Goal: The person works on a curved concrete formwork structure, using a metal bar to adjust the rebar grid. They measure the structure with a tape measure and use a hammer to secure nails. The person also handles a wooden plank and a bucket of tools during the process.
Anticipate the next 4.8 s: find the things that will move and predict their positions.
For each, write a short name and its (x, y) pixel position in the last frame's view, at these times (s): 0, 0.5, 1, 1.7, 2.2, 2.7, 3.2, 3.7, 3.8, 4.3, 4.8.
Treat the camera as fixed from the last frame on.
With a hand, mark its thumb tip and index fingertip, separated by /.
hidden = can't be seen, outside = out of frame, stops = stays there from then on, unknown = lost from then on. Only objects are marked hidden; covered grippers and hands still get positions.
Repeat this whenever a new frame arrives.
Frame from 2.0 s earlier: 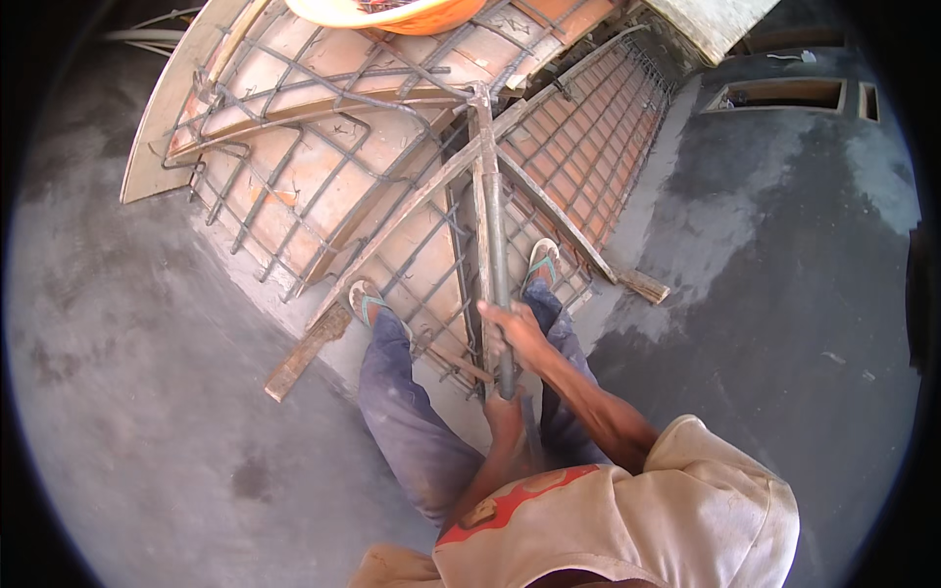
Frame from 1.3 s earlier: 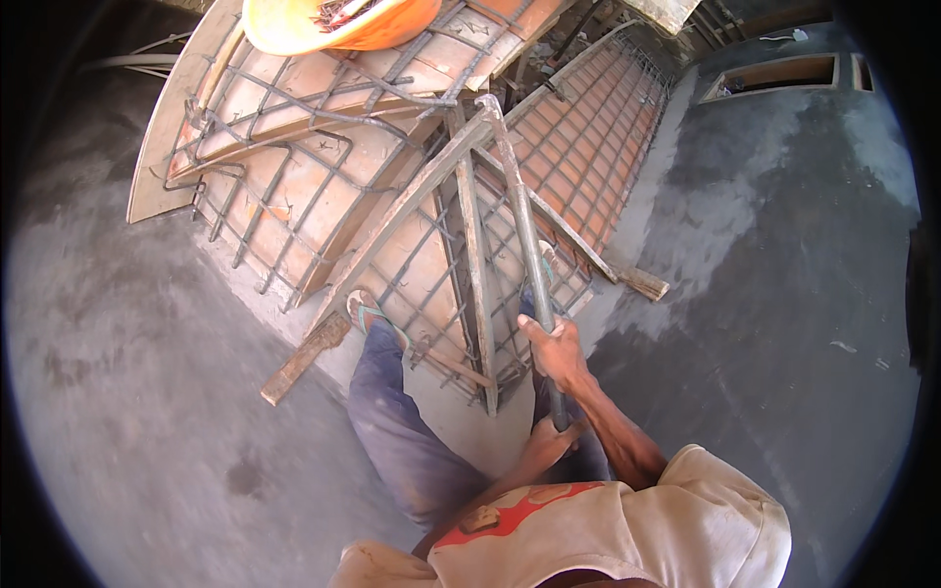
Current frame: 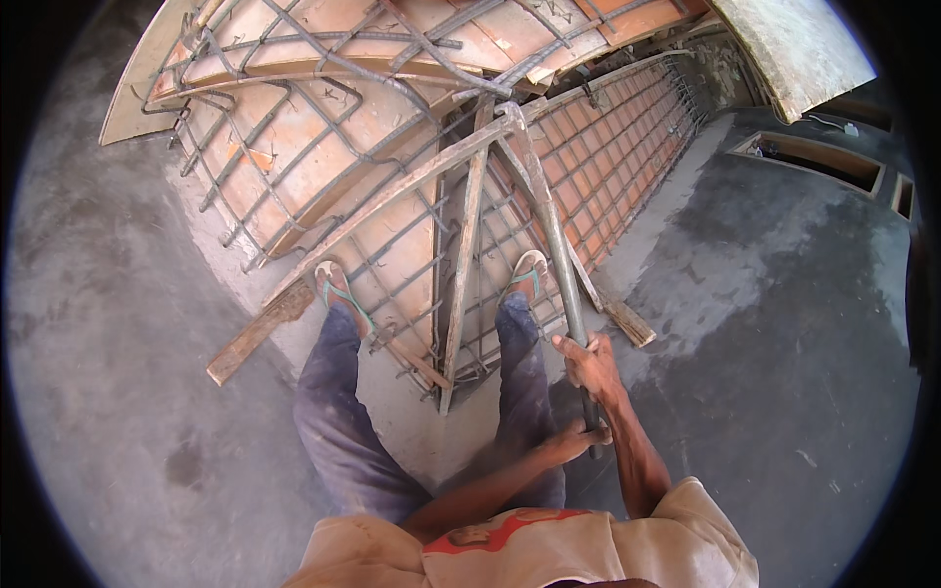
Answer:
metal rebar bending bar: (563, 268) (521, 262) (451, 242) (533, 214) (480, 230) (549, 244) (577, 238) (572, 239) (587, 239) (648, 222) (591, 228)
left hand: (611, 432)/(608, 437) (573, 430)/(572, 439) (497, 412)/(495, 420) (664, 374)/(648, 388) (578, 379)/(576, 383) (610, 415)/(607, 413) (607, 428)/(598, 432) (616, 428)/(609, 420) (630, 430)/(625, 421) (662, 391)/(657, 361) (648, 405)/(647, 395)
right hand: (556, 338)/(573, 356) (519, 359)/(529, 365) (440, 329)/(453, 327) (592, 316)/(588, 317) (505, 321)/(516, 309) (559, 342)/(563, 350) (571, 333)/(579, 350) (575, 322)/(586, 312) (592, 318)/(600, 312) (657, 271)/(653, 272) (604, 286)/(600, 297)

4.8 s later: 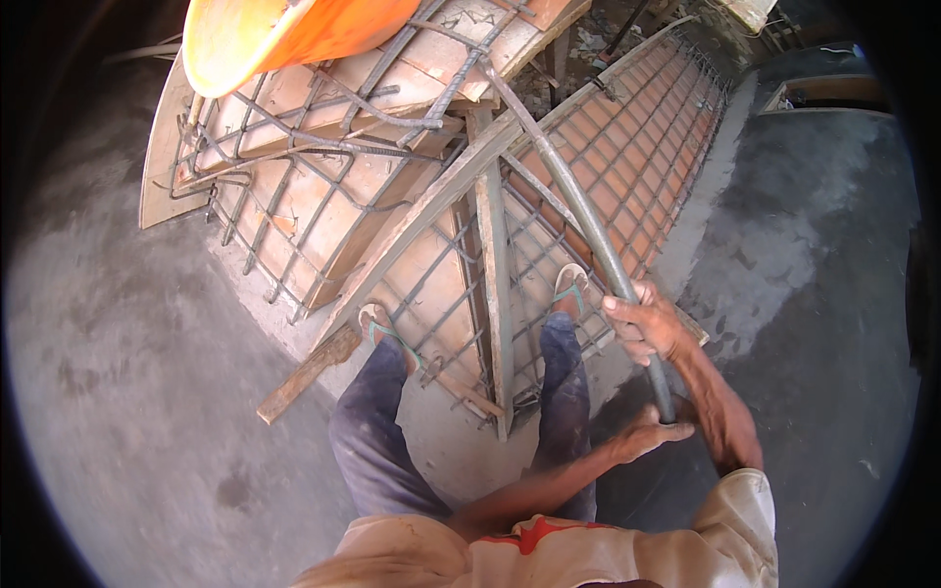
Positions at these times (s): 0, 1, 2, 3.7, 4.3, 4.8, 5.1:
metal rebar bending bar: (595, 235) (560, 250) (508, 267) (525, 311) (489, 298) (404, 329) (383, 362)
left hand: (689, 424)/(692, 411) (637, 407)/(628, 418) (548, 461)/(528, 463) (549, 495)/(541, 505) (494, 498)/(508, 513) (415, 503)/(446, 523) (379, 512)/(416, 535)
right hand: (606, 301)/(609, 312) (560, 325)/(569, 333) (488, 377)/(494, 391) (493, 392)/(503, 392) (450, 392)/(464, 381) (392, 360)/(420, 345) (369, 372)/(401, 357)

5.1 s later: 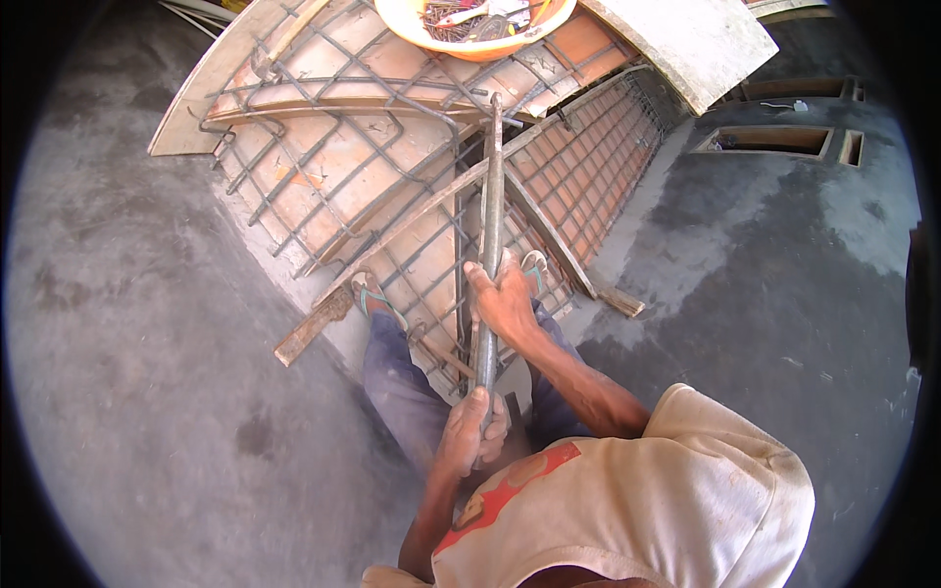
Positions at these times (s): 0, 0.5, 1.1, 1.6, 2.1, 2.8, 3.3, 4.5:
metal rebar bending bar: (491, 257) (509, 263) (452, 258) (539, 253) (551, 229) (551, 225) (567, 230) (372, 222)
left hand: (477, 388)/(501, 411) (482, 400)/(497, 425) (397, 368)/(408, 403) (579, 373)/(579, 393) (602, 331)/(598, 344) (593, 327)/(587, 343) (589, 359)/(583, 374) (341, 350)/(356, 368)
right hand: (471, 269)/(485, 265) (483, 286)/(497, 283) (427, 258)/(447, 257) (537, 296)/(554, 280) (561, 272)/(563, 261) (557, 271)/(560, 259) (555, 276)/(559, 276) (341, 261)/(355, 262)

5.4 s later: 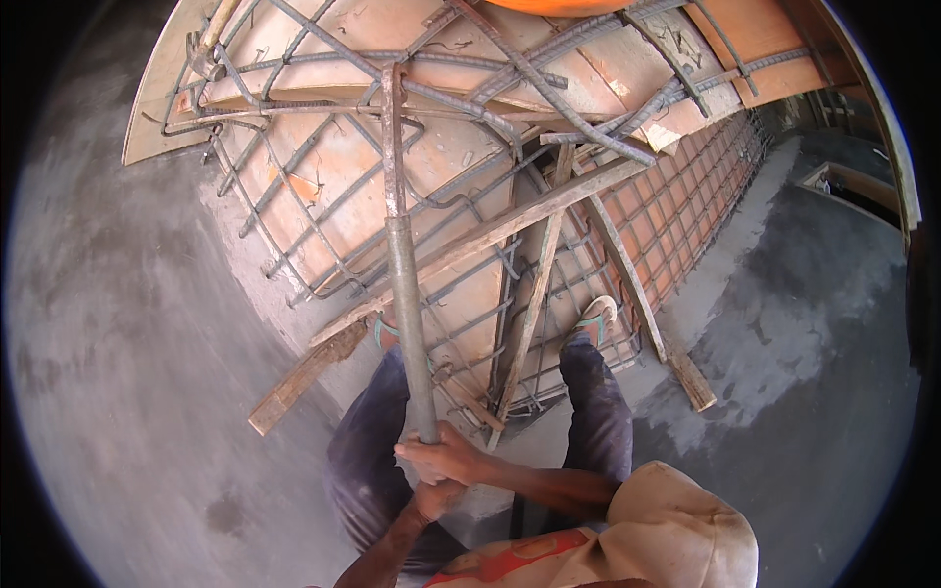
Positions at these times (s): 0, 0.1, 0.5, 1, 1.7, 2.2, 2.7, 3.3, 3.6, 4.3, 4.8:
metal rebar bending bar: (403, 272) (427, 279) (486, 277) (480, 283) (442, 275) (450, 283) (430, 270) (430, 286) (528, 374) (774, 578) (753, 545)
left hand: (469, 485)/(464, 485) (497, 486)/(491, 487) (546, 480)/(541, 481) (506, 468)/(507, 464) (480, 452)/(478, 460) (480, 446)/(478, 454) (460, 434)/(457, 447) (460, 464)/(449, 477) (511, 514)/(505, 507) (446, 495)/(441, 478) (501, 521)/(490, 501)
right hand: (404, 448)/(426, 459) (431, 453)/(450, 463) (474, 448)/(488, 454) (441, 423)/(458, 434) (400, 331)/(421, 352) (400, 320)/(420, 345) (386, 294)/(406, 322) (368, 343)/(389, 366) (463, 449)/(480, 463) (717, 560)/(718, 561) (703, 562)/(707, 555)

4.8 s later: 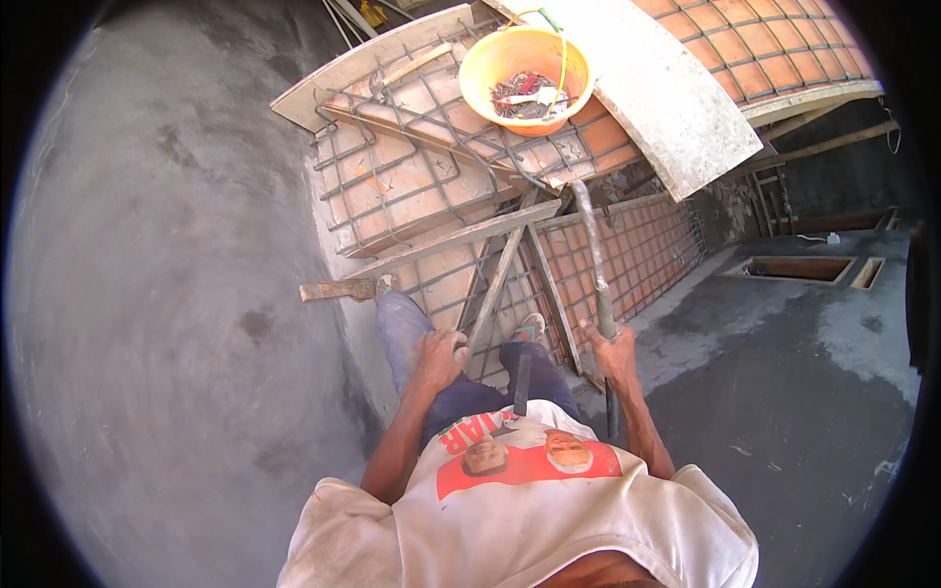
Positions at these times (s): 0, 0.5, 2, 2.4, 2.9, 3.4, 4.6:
metal rebar bending bar: (604, 301) (536, 297) (468, 94) stops
wide grey plywood plank: (662, 81) (662, 81) (662, 81) (631, 47) (631, 42) (615, 40) outside
left hand: (462, 351)/(457, 338) (446, 329)/(399, 306) (404, 295)/(384, 295) (410, 303)/(391, 299) (413, 318)/(393, 313) (416, 315)/(396, 311) (438, 260)/(419, 263)
right hand: (581, 320)/(589, 337) (541, 336)/(549, 336) (549, 73)/(554, 78) (715, 112)/(753, 100) (727, 128)/(759, 106) (719, 125)/(750, 110) unknown

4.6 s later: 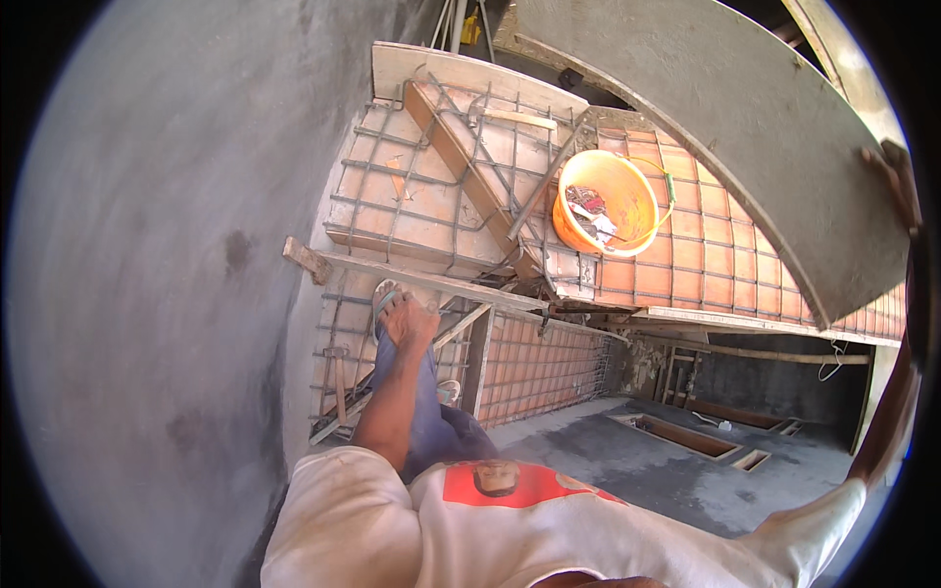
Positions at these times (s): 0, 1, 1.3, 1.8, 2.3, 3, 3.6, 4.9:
wide grey plywood plank: (750, 125) (462, 163) (453, 163) (439, 174) (465, 185) (460, 239) (673, 243) (699, 280)
left hand: (450, 300)/(427, 291) (452, 173)/(458, 183) (441, 168)/(449, 177) (428, 185)/(421, 192) (402, 330)/(394, 302) (448, 266)/(455, 291) (623, 262)/(608, 240) (415, 336)/(403, 308)

